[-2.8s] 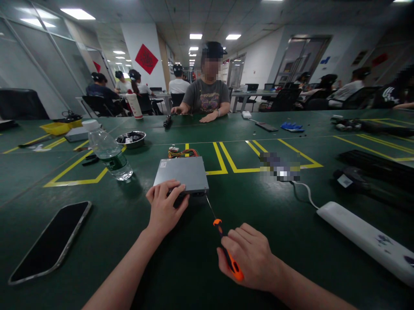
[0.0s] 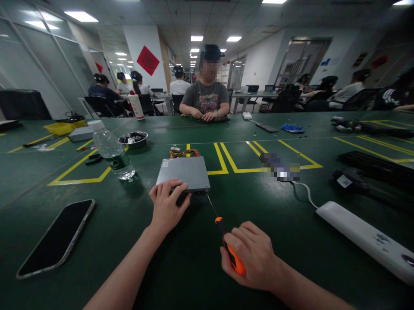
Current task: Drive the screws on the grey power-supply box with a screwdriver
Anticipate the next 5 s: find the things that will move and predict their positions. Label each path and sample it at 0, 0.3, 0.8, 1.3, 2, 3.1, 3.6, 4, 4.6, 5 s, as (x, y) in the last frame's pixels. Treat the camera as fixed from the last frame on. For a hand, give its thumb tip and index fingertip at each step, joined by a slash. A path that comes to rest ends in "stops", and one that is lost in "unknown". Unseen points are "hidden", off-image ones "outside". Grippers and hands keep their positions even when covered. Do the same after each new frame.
orange and black screwdriver: (223, 231) (222, 231) (224, 230) (225, 229) (220, 232) (210, 231) stops
right hand: (225, 246)/(221, 241) (221, 250)/(219, 244) (221, 251)/(220, 240) (220, 249)/(222, 239) (221, 245)/(217, 249) (214, 248)/(208, 244) (201, 258)/(199, 242) (207, 256)/(201, 251) (206, 259)/(200, 251) (209, 251)/(205, 243)

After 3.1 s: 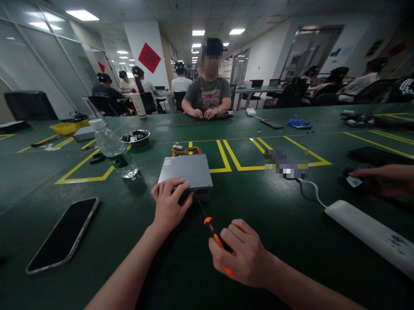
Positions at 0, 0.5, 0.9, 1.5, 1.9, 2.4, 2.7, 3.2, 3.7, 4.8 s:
right hand: (217, 248)/(210, 244) (204, 258)/(201, 242) (210, 256)/(204, 251) (209, 259)/(202, 251) (211, 251)/(207, 243) (205, 259)/(206, 235) (209, 256)/(203, 251) (210, 255)/(203, 249) (208, 257)/(203, 249) (204, 258)/(204, 240)

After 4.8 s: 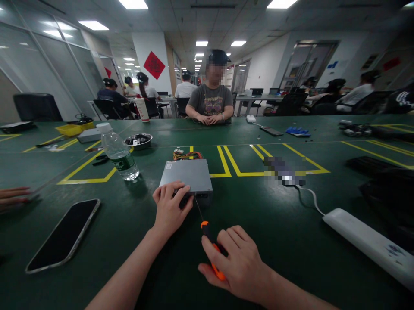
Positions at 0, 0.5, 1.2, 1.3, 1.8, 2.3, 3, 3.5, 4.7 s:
orange and black screwdriver: (208, 235) (210, 234) (208, 234) (210, 234) (205, 239) (227, 238) (225, 232) (222, 235) (228, 232)
right hand: (204, 261)/(203, 243) (204, 260)/(204, 239) (210, 253)/(206, 247) (207, 254)/(206, 242) (206, 254)/(200, 257) (228, 253)/(224, 253) (226, 247)/(221, 244) (224, 245)/(220, 253) (230, 244)/(228, 251)

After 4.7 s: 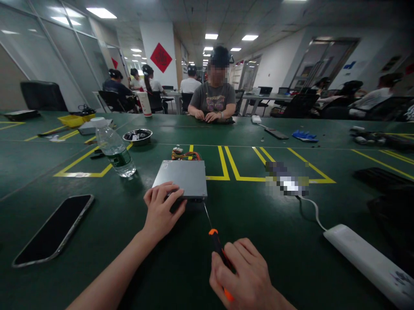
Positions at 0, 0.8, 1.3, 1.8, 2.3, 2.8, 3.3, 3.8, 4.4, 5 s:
orange and black screwdriver: (217, 245) (212, 247) (213, 245) (215, 242) (213, 244) (214, 244) (213, 245) (209, 247) (200, 245) (194, 246)
right hand: (218, 258)/(215, 265) (210, 263)/(206, 266) (216, 257)/(211, 260) (219, 256)/(212, 257) (214, 258)/(206, 258) (214, 259)/(208, 257) (214, 260)/(208, 255) (207, 266)/(203, 264) (202, 260)/(195, 255) (193, 272)/(186, 260)

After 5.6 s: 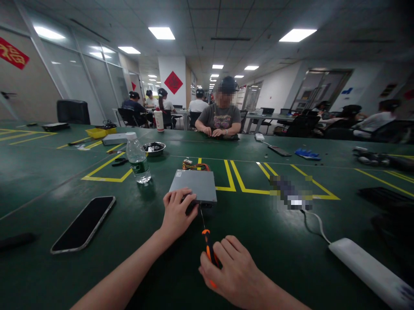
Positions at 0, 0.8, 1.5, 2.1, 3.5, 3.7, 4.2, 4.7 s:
right hand: (206, 264)/(201, 257) (215, 247)/(209, 251) (210, 250)/(202, 251) (202, 254)/(198, 253) (210, 251)/(204, 253) (206, 251)/(201, 256) (208, 252)/(203, 253) (208, 253)/(203, 251)

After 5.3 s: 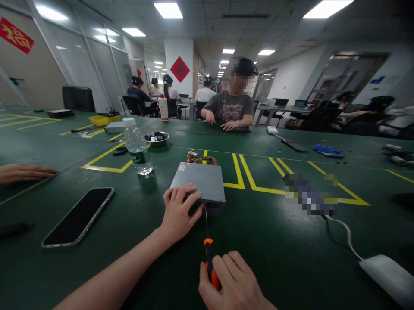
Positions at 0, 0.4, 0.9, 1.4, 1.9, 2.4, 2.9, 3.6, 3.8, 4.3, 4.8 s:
orange and black screwdriver: (210, 253) (213, 252) (240, 258) (237, 254) (236, 253) (231, 256) (233, 254) (234, 255) (231, 255) (233, 255) (234, 254)
right hand: (211, 262)/(204, 274) (213, 274)/(206, 267) (240, 278)/(234, 274) (237, 274)/(231, 266) (232, 273)/(229, 264) (229, 274)/(227, 283) (227, 279)/(226, 263) (232, 273)/(228, 266) (230, 275)/(224, 273) (234, 275)/(227, 276) (235, 273)/(229, 265)

